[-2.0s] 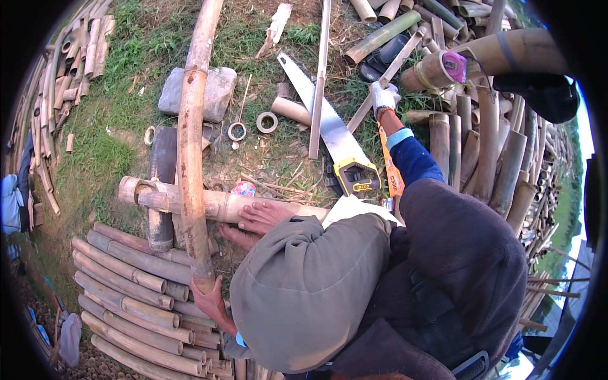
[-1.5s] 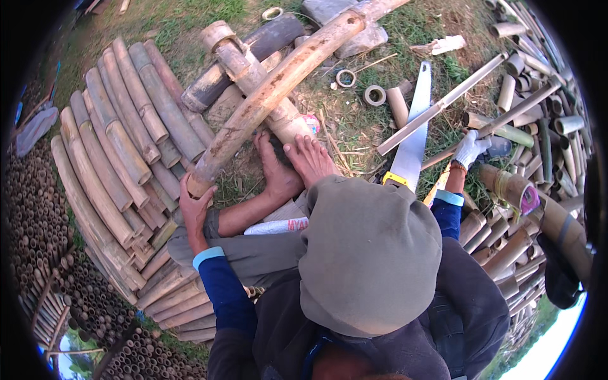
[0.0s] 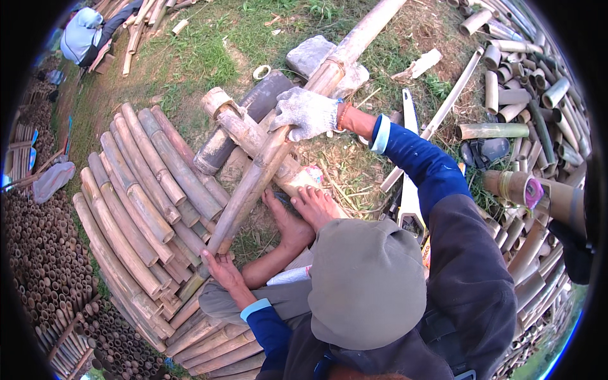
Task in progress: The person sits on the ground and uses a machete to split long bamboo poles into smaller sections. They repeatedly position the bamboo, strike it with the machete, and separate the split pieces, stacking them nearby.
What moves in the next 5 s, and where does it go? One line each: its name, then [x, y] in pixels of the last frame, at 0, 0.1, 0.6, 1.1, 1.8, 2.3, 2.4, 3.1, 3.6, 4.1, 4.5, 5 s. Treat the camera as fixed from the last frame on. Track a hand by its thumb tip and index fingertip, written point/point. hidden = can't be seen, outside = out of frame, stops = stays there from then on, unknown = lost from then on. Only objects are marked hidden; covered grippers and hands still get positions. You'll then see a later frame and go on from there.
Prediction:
long bamboo pole: [333, 68] [334, 67] [336, 72] [325, 87] [333, 73] [338, 69] stops
short bamboo measuring stick: [266, 157] [266, 156] [268, 162] [259, 181] [261, 175] [268, 166] [270, 166] [266, 163] [263, 168] [264, 162] stops
right hand: [287, 140]/[277, 126] [288, 141]/[276, 126] [296, 141]/[279, 126] [303, 140]/[283, 123] [301, 142]/[284, 124] [300, 146]/[284, 127] [300, 147]/[283, 128] [296, 150]/[283, 129] [295, 142]/[280, 126] stops

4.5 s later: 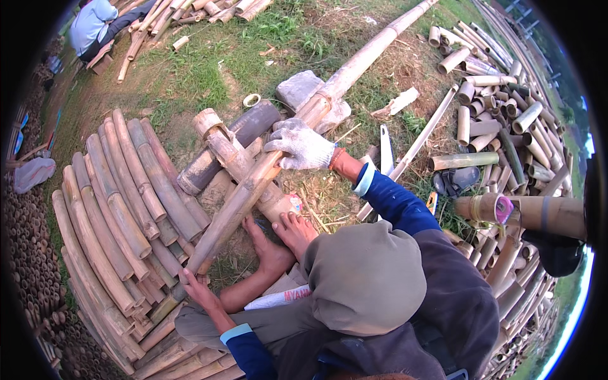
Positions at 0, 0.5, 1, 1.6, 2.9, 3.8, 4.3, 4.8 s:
long bamboo pole: [323, 101] [327, 99] [324, 101] [323, 103] [266, 154] [269, 150] [265, 149] [253, 156]
short bamboo measuring stick: [249, 185] [251, 182] [249, 185] [247, 193] [205, 229] [194, 237] [193, 236] [176, 245]
left hand: [183, 271]/[182, 266] [184, 269]/[182, 265] [185, 270]/[183, 265] [238, 232]/[205, 208] [197, 277]/[176, 252] [246, 208]/[221, 176] [250, 192]/[232, 166] [240, 198]/[226, 177]
right hand: [281, 165]/[269, 148] [278, 166]/[271, 147] [279, 168]/[271, 148] [282, 164]/[271, 145] [223, 220]/[206, 215] [287, 224]/[279, 213] [287, 224]/[281, 207] [304, 229]/[292, 208]

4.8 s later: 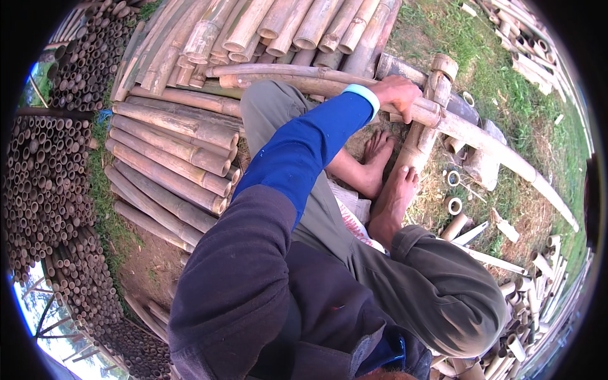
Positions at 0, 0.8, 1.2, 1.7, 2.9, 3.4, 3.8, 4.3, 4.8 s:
hand saw with yellow and black handle: [465, 237] [465, 237] [487, 270] [509, 314] [449, 161] [445, 156] [446, 153] [443, 154] [442, 155]
left hand: [405, 122]/[412, 101] [403, 117]/[411, 95] [398, 116]/[406, 93] [406, 120]/[411, 95] [410, 130]/[405, 107] [428, 125]/[413, 105] [429, 123]/[414, 103] [424, 122]/[409, 103] [422, 118]/[410, 101]
right hand: [396, 192]/[410, 173] [479, 146]/[511, 141] [510, 173]/[514, 171] [472, 377]/[485, 368] [441, 211]/[452, 207] [428, 213]/[442, 202] [427, 213]/[439, 206] [426, 212]/[437, 206] [424, 215]/[431, 209]

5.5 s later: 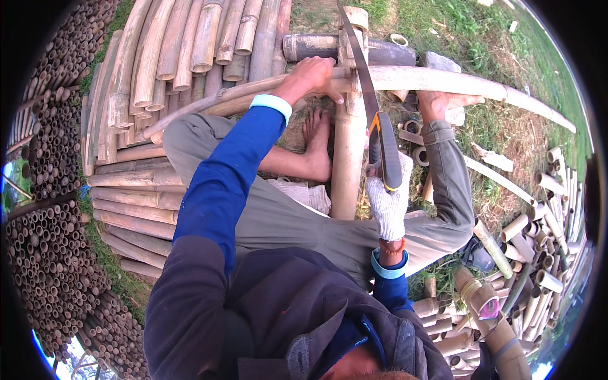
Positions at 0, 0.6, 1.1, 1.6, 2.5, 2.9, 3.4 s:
long bamboo pole: [375, 78] [370, 78] [373, 77] [372, 75] [375, 79] [370, 65] [360, 68]
short bamboo measuring stick: [237, 92] [240, 91] [241, 89] [238, 89] [248, 77] hidden hidden
hand saw with yellow and black handle: [371, 104] [364, 120] [359, 74] [355, 63] [348, 71] [348, 57] [353, 160]
left hand: [337, 103]/[330, 63] [332, 98]/[319, 76] [332, 96]/[326, 66] [338, 97]/[321, 75] [326, 95]/[324, 69] [325, 82]/[320, 56] [324, 86]/[316, 58]
right hand: [371, 170]/[384, 151] [358, 198]/[380, 167] [350, 132]/[367, 107] [347, 122]/[366, 99] [343, 125]/[360, 100] [341, 111]/[361, 86] [342, 232]/[363, 202]

